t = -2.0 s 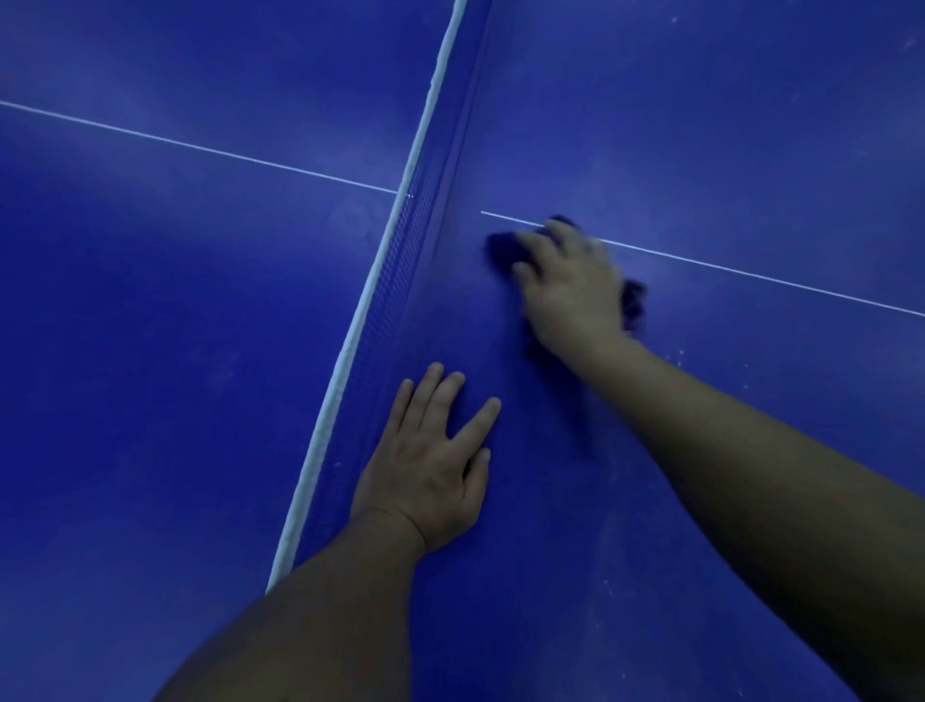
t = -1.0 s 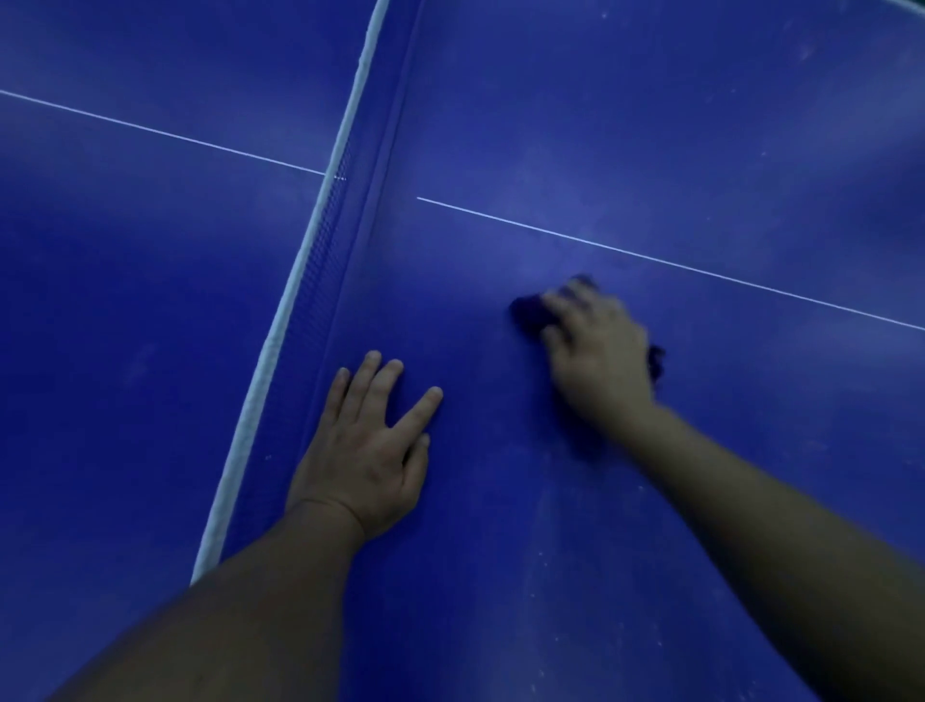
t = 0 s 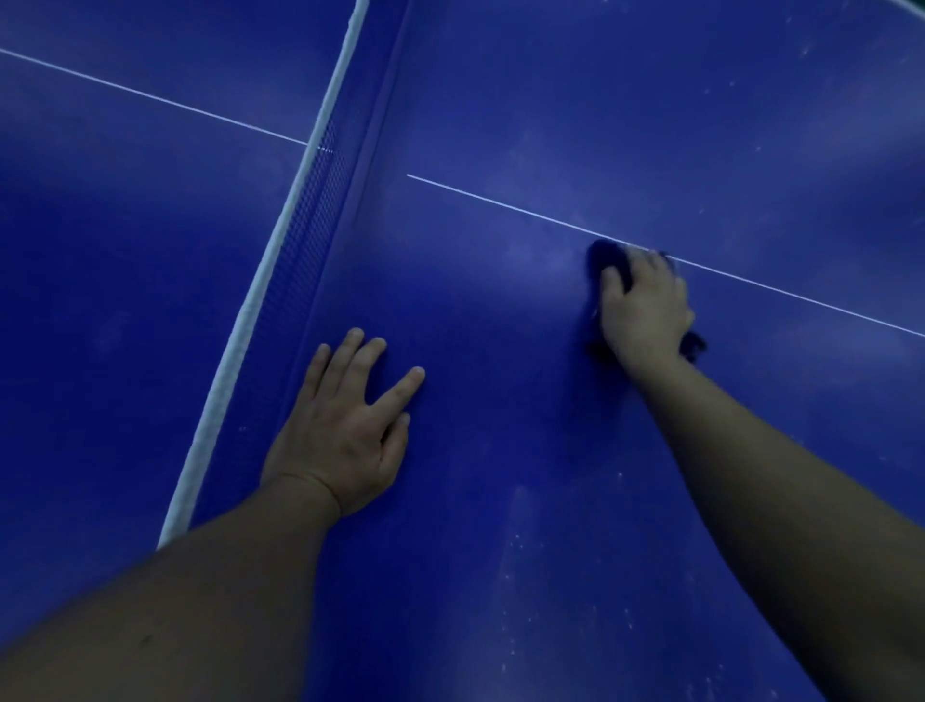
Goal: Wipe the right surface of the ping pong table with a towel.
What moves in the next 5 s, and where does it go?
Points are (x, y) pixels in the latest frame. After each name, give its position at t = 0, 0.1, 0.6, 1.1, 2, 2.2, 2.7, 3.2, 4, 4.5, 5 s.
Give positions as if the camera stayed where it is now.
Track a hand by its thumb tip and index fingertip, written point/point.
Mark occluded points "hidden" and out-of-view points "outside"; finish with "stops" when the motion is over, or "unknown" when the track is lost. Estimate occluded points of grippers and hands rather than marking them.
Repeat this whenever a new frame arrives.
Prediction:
purple towel: (640, 301) (622, 285) (612, 323) (565, 388) (552, 517) outside (396, 481) (415, 459) outside outside outside
left hand: (401, 412)/(410, 370) (401, 411)/(410, 369) (401, 412)/(409, 368) (410, 417)/(411, 372) outside/(328, 659) outside/(328, 673) outside/(314, 678) outside/(298, 686) outside/(321, 697) outside outside
right hand: (611, 268)/(630, 247) (589, 249)/(608, 228) (561, 299)/(572, 272) (509, 376)/(516, 343) (485, 530)/(479, 475) outside (320, 518)/(313, 464) (345, 490)/(335, 434) outside outside outside

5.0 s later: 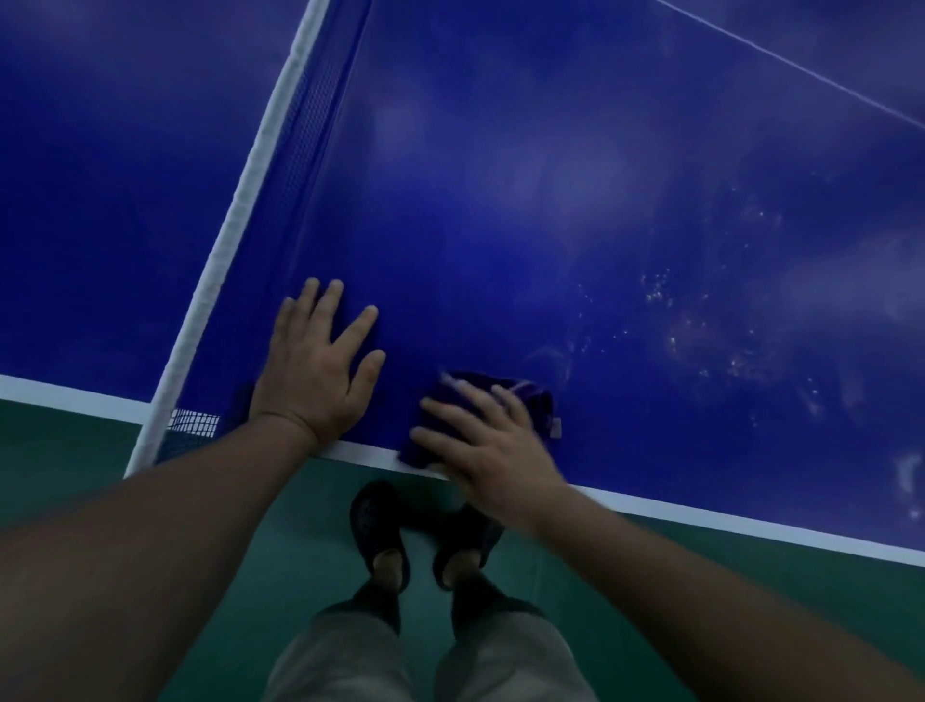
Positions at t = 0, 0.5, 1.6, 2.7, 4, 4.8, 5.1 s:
purple towel: (480, 423) (515, 411) (589, 404) (526, 391) (565, 200) (576, 163) (591, 83)
left hand: (376, 350)/(367, 311) (391, 369)/(387, 321) (569, 380)/(526, 352) (410, 332)/(394, 296) (425, 251)/(423, 212) (523, 69)/(514, 41) (522, 59)/(513, 38)
right hand: (438, 460)/(421, 426) (469, 431)/(460, 396) (624, 355)/(599, 362) (468, 416)/(460, 360) (525, 191)/(527, 154) (536, 153)/(534, 123) (558, 72)/(563, 39)

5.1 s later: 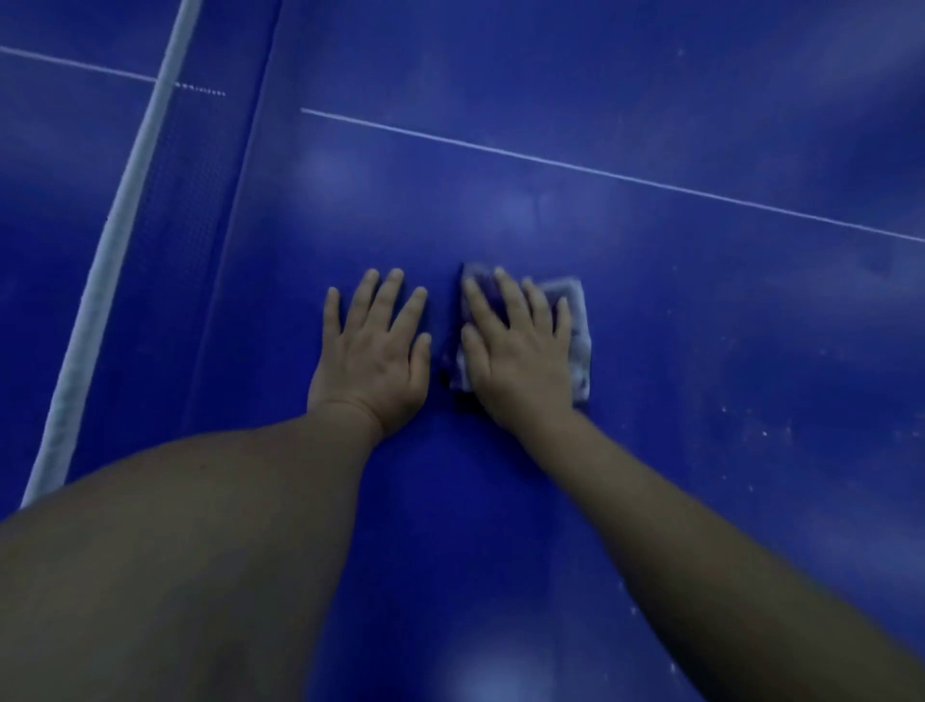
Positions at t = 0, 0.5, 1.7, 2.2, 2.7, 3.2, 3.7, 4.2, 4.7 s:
purple towel: (520, 333) (515, 226) (579, 285) (602, 256) (623, 259) (631, 223) (617, 220) (613, 288) (630, 377)
left hand: (422, 335)/(413, 286) (424, 337)/(412, 291) (432, 348)/(415, 303) (435, 345)/(420, 299) (433, 345)/(418, 299) (434, 346)/(417, 299) (434, 346)/(419, 299) (441, 356)/(422, 297) (442, 394)/(432, 337)
right hand: (475, 328)/(477, 278) (473, 213)/(480, 172) (542, 276)/(546, 235) (568, 253)/(560, 218) (567, 246)/(603, 213) (581, 210)/(606, 181) (582, 203)/(599, 174) (580, 279)/(590, 242) (587, 368)/(600, 321)

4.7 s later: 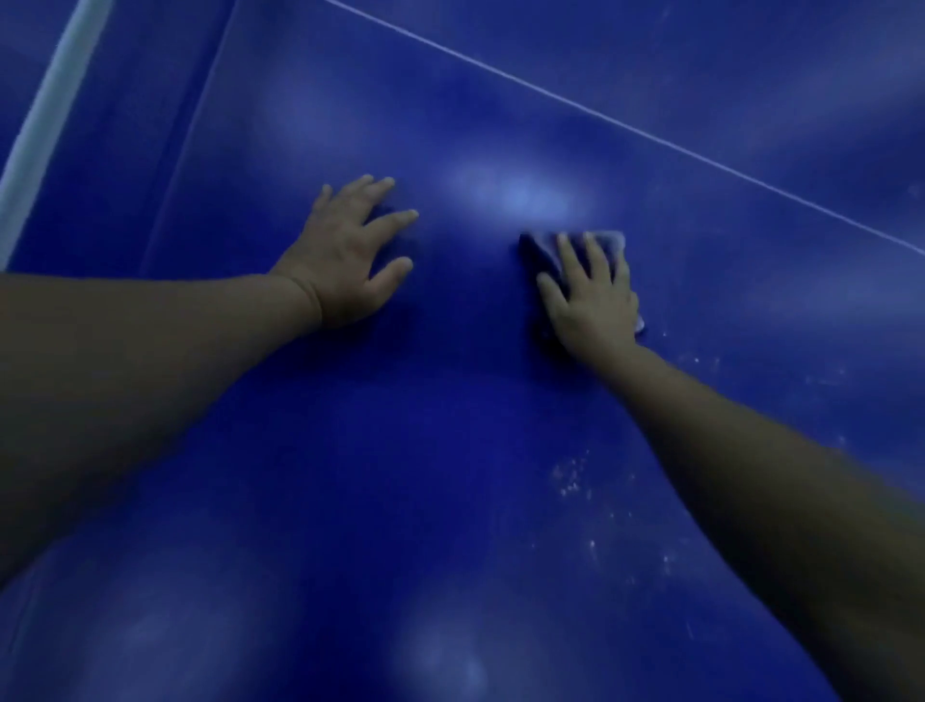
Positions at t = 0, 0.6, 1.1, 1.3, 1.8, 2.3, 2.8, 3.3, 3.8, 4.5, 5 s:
purple towel: (584, 287) (547, 330) (540, 396) (500, 533) (500, 562) (486, 637) (506, 701) outside (595, 700) (649, 562) (628, 500)
left hand: (407, 261)/(403, 220) (396, 466)/(389, 403) (399, 469)/(389, 407) (405, 477)/(402, 408) (365, 651)/(348, 567) (369, 670)/(362, 579) outside/(406, 622) (451, 691)/(434, 609) (509, 642)/(478, 571) stops
right hand: (546, 272)/(562, 234) (501, 338)/(508, 293) (499, 423)/(497, 368) (462, 579)/(453, 518) (454, 595)/(461, 530) (435, 662)/(454, 595) outside/(478, 646) outside/(505, 680) outside/(559, 669) (614, 582)/(621, 529) (594, 516)/(599, 464)

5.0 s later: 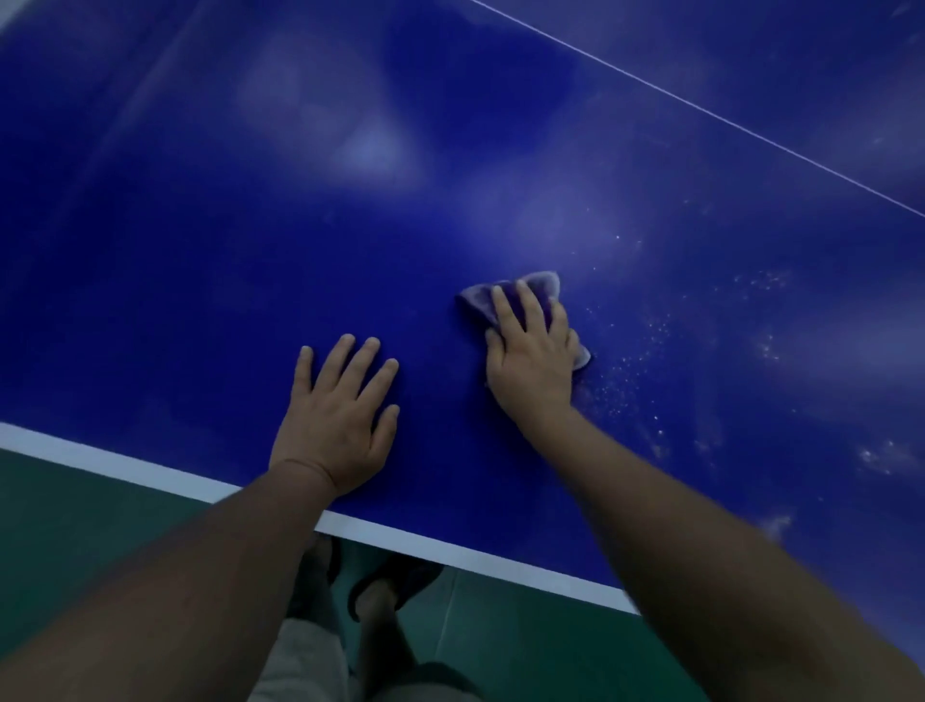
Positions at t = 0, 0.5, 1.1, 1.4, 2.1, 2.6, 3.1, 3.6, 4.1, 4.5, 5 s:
purple towel: (526, 323) (523, 296) (526, 279) (533, 255) (563, 153) (572, 105) (565, 87) (574, 80) (596, 115) (600, 86) (592, 94)
left hand: (392, 406)/(384, 366) (389, 402)/(386, 362) (468, 174)/(453, 137) (479, 150)/(458, 120) (472, 147)/(460, 120) (476, 146)/(461, 121) stops
right hand: (493, 332)/(504, 290) (489, 299)/(503, 261) (492, 272)/(516, 244) (492, 245)/(516, 220) (536, 133)/(562, 114) (548, 86)/(567, 69) (538, 69)/(554, 51) (551, 60)/(568, 43) (574, 93)/(590, 76) (578, 59)/(593, 48) (569, 72)/(583, 61)

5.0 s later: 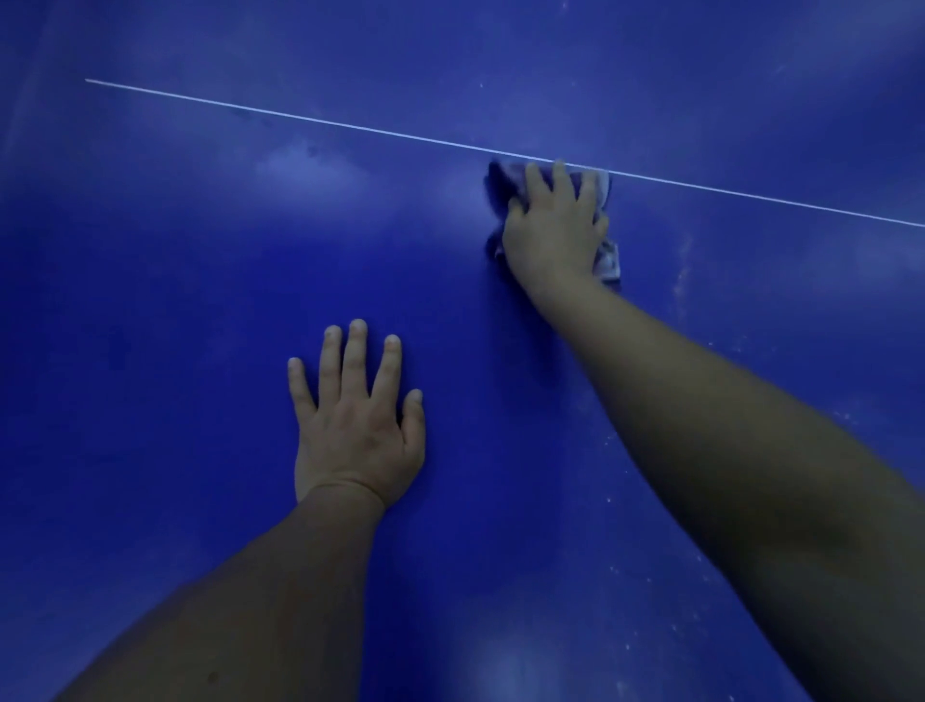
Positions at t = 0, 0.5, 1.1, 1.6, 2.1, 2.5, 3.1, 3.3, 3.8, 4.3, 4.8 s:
purple towel: (554, 219) (593, 198) (613, 290) (630, 293) (623, 301) (623, 367) (621, 382) (584, 391) (420, 434) (591, 553) (653, 696)
left hand: (411, 391)/(383, 338) (412, 390)/(384, 337) (414, 392)/(386, 339) (420, 398)/(389, 338) (432, 410)/(418, 356) (489, 554)/(461, 484) (480, 571)/(458, 504) (478, 571)/(452, 505) (462, 568)/(413, 507) (492, 589)/(453, 515) (506, 651)/(492, 572)
right hand: (515, 202)/(531, 171) (567, 180)/(586, 151) (584, 268)/(604, 232) (604, 276)/(622, 236) (590, 296)/(596, 250) (574, 373)/(570, 322) (573, 394)/(568, 344) (535, 398)/(533, 344) (420, 494)/(365, 474) (582, 613)/(529, 581) outside

